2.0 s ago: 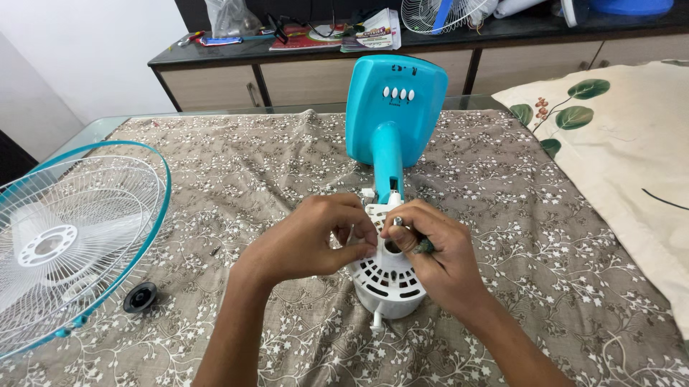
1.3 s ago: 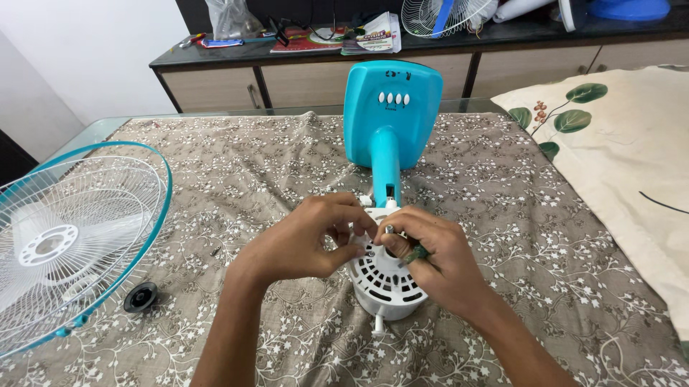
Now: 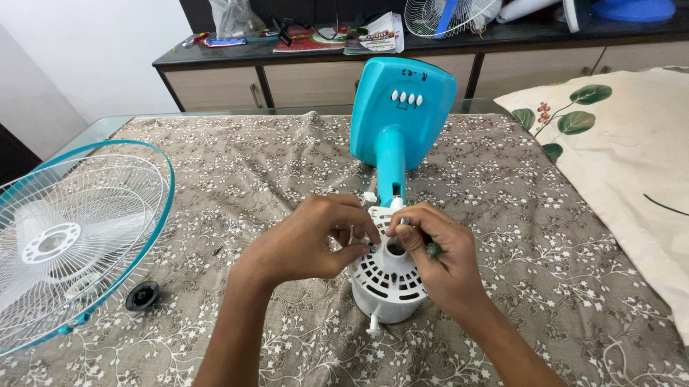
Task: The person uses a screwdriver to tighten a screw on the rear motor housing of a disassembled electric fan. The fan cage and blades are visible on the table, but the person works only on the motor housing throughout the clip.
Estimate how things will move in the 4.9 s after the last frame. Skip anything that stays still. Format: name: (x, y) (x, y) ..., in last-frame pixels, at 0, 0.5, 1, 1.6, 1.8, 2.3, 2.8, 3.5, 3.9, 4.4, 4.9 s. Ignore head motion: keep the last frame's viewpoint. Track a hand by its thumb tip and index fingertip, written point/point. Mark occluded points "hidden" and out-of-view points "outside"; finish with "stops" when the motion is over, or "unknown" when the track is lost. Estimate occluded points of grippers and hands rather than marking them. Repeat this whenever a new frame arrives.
teal fan body with white motor housing: (392, 178) (385, 180) (386, 175) (392, 190) (392, 190) (380, 185) (413, 174) (465, 239) (458, 242) stops
green-handled screwdriver: (433, 249) (420, 254) (473, 206) (472, 197) (482, 183) hidden hidden (503, 244) (449, 284) (454, 297) (455, 303)
small metal screw: (352, 232) (379, 222) (409, 211) hidden hidden hidden hidden hidden hidden hidden hidden
left hand: (357, 253)/(372, 243) (366, 222)/(357, 221) (405, 226)/(395, 218) (412, 235)/(417, 213) (422, 269)/(329, 205) (419, 304)/(336, 244) (388, 307)/(335, 222) (354, 324)/(350, 231) (355, 327)/(348, 235) (357, 327)/(351, 239) (352, 324)/(340, 233)
right hand: (396, 229)/(389, 233) (380, 239)/(375, 235) (427, 210)/(414, 204) (426, 221)/(419, 220) (439, 200)/(433, 209) (407, 190)/(386, 201) (437, 171)/(413, 176) (480, 235)/(473, 235) (436, 285)/(441, 281) (432, 291)/(432, 275) outside/(435, 384)

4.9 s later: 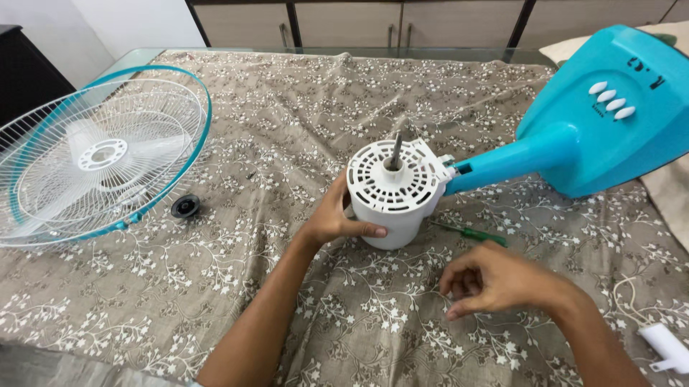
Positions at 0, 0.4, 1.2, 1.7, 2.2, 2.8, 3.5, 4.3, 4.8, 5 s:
teal fan body with white motor housing: (488, 167) (491, 165) (513, 145) (504, 126) (501, 122) (510, 116) (515, 116) (503, 118) (496, 118) (502, 109)
left hand: (379, 235)/(372, 159) (384, 237)/(374, 158) (407, 159)/(414, 152) (410, 176)/(417, 170) (420, 147)/(419, 153) (428, 131)/(407, 150) (422, 132)/(410, 155) (421, 126)/(414, 149) (419, 112)/(414, 133) (425, 109)/(419, 132)
right hand: (449, 319)/(447, 296) (456, 309)/(444, 304) (422, 185)/(412, 177) (442, 207)/(426, 194) (431, 193)/(420, 182) (435, 186)/(429, 176) (429, 178)/(423, 166) (429, 189)/(426, 173) (426, 158)/(447, 141) (432, 151)/(459, 141)

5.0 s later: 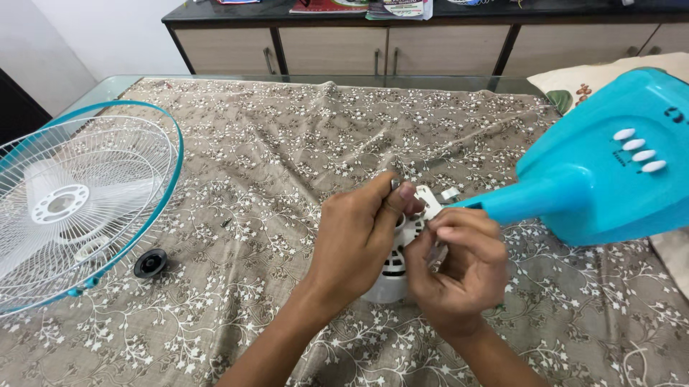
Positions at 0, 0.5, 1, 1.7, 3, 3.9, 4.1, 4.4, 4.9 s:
right hand: (419, 231)/(450, 228) (417, 229)/(445, 226) (414, 233)/(445, 231) (417, 233)/(450, 213) (401, 249)/(407, 223) (398, 251)/(407, 225) (402, 254)/(402, 226) (407, 253)/(409, 223) (397, 256)/(403, 234)

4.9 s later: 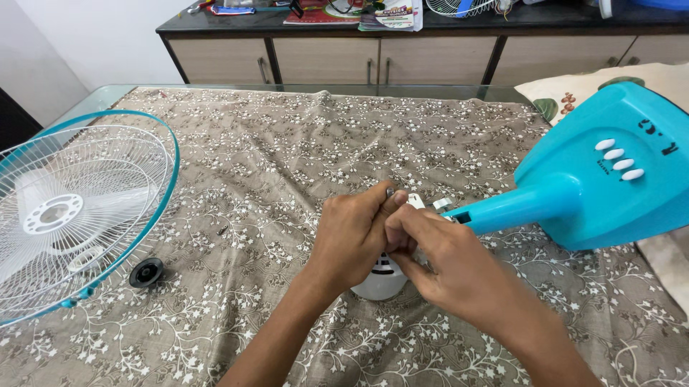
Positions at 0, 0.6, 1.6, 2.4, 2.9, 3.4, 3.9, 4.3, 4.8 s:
teal fan body with white motor housing: (494, 213) (495, 213) (494, 215) (492, 215) (492, 216) (490, 223) (487, 227) (474, 237) (489, 226)
green-handled screwdriver: (478, 301) (478, 301) (478, 301) (478, 301) (478, 301) (478, 301) (475, 293) (445, 229) (410, 222)
right hand: (392, 260)/(397, 237) (390, 255)/(394, 231) (391, 251)/(392, 223) (391, 256)/(394, 222) (388, 248)/(391, 220) (483, 327)/(482, 296) (472, 298)/(475, 277) (461, 221)/(456, 198) (415, 208)/(417, 194)

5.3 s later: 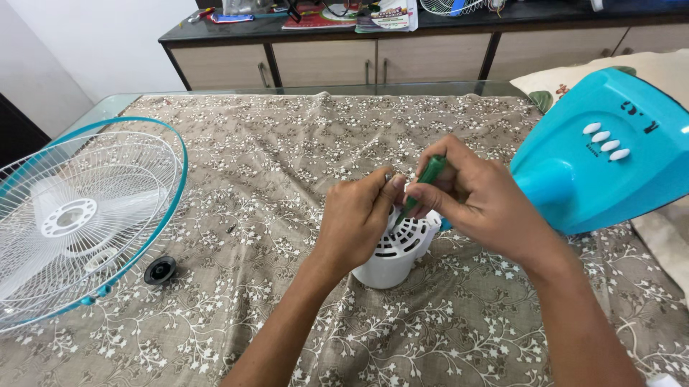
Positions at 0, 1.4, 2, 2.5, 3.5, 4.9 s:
green-handled screwdriver: (415, 197) (401, 204) (404, 201) (406, 204) (411, 201) (405, 205)
left hand: (400, 179)/(393, 196) (394, 186)/(399, 182) (397, 182)/(396, 190) (399, 183)/(392, 193) stops
right hand: (414, 192)/(421, 177) (404, 199)/(393, 167) (408, 192)/(402, 164) (401, 197)/(405, 164) (411, 197)/(428, 167) (414, 199)/(415, 173)

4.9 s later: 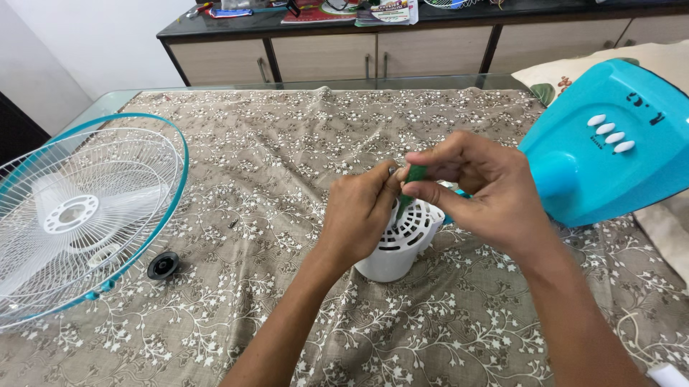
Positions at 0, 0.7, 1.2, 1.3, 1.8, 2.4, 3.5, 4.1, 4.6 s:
left hand: (401, 173)/(393, 188) (403, 171)/(396, 187) (398, 173)/(395, 186) (399, 174)/(392, 189) (394, 187)/(396, 178) (397, 175)/(391, 186) (393, 181)/(392, 186) (396, 176)/(399, 168) (407, 266)/(333, 185)
right hand: (415, 190)/(416, 164) (418, 187)/(436, 165) (406, 183)/(434, 157) (404, 180)/(426, 151) (411, 194)/(393, 156) (408, 186)/(406, 152) (394, 182)/(404, 152) (403, 184)/(421, 160) (405, 180)/(425, 157)

